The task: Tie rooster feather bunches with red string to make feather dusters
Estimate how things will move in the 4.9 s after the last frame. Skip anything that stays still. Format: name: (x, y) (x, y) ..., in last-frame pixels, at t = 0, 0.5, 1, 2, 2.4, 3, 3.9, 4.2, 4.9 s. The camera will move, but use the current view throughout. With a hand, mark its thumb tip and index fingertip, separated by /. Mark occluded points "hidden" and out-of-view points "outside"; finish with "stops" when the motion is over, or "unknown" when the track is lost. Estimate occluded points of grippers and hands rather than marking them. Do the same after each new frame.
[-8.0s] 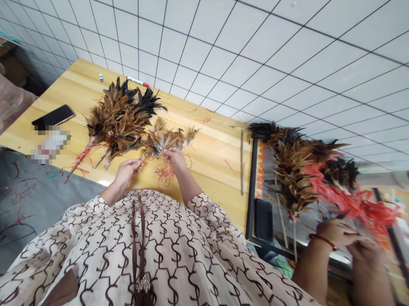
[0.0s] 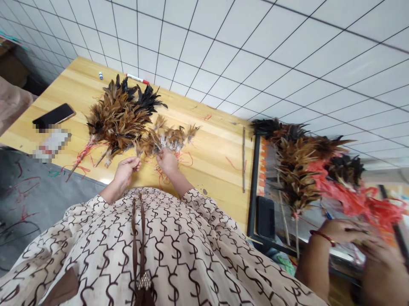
small brown feather bunch: (139, 149) (139, 149) (146, 149) (151, 146) (151, 147) (154, 149) (144, 149) (144, 149) (149, 152)
left hand: (144, 158)/(138, 160) (144, 158)/(138, 159) (147, 157)/(143, 158) (154, 153)/(149, 155) (154, 156)/(149, 159) (155, 162)/(150, 164) (146, 159)/(141, 159) (146, 159)/(141, 161) (147, 158)/(144, 158)
right hand: (158, 156)/(158, 153) (158, 149)/(163, 151) (159, 152)/(164, 150) (154, 152)/(160, 154) (148, 154)/(154, 156) (148, 154)/(154, 158) (166, 166)/(162, 167) (160, 177)/(161, 177) (157, 164)/(162, 165)

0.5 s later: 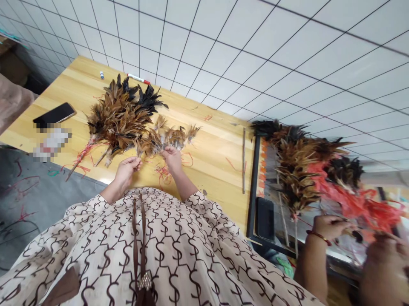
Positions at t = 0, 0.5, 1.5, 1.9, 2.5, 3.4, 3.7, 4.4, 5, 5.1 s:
small brown feather bunch: (140, 149) (147, 149) (151, 146) (151, 147) (154, 149) (144, 149) (145, 149) (150, 152) (162, 164) (156, 158)
left hand: (144, 158)/(139, 159) (148, 157)/(143, 158) (154, 153)/(150, 155) (155, 156)/(150, 159) (155, 162)/(150, 164) (146, 159)/(142, 159) (147, 159)/(142, 161) (148, 158)/(145, 158) (151, 165)/(150, 169) (146, 161)/(145, 165)
right hand: (159, 149)/(164, 152) (160, 152)/(165, 150) (155, 152)/(161, 154) (149, 154)/(155, 156) (149, 154)/(155, 158) (167, 166)/(162, 167) (161, 177)/(162, 178) (158, 164)/(163, 165) (149, 170)/(154, 169) (154, 169)/(159, 169)

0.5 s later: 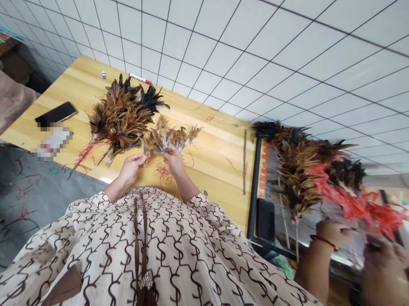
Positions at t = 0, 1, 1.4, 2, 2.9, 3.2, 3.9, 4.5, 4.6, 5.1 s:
small brown feather bunch: (148, 149) (152, 146) (152, 147) (155, 149) (145, 149) (146, 149) (151, 151) (163, 164) (157, 158) (142, 145)
piece of red string: hidden hidden hidden hidden hidden (161, 175) (161, 169) (157, 175) (158, 172) (162, 165)
left hand: (149, 157)/(144, 157) (155, 153)/(151, 155) (156, 156)/(151, 158) (156, 162)/(151, 164) (147, 158)/(143, 159) (148, 159)/(143, 160) (149, 158)/(146, 158) (152, 165)/(151, 168) (147, 161)/(146, 165) (139, 153)/(137, 154)
right hand: (161, 152)/(165, 150) (156, 152)/(162, 154) (150, 154)/(156, 156) (150, 153)/(156, 158) (168, 166)/(163, 167) (161, 177)/(162, 178) (159, 164)/(164, 165) (150, 170)/(155, 169) (155, 168)/(160, 169) (185, 172)/(182, 172)

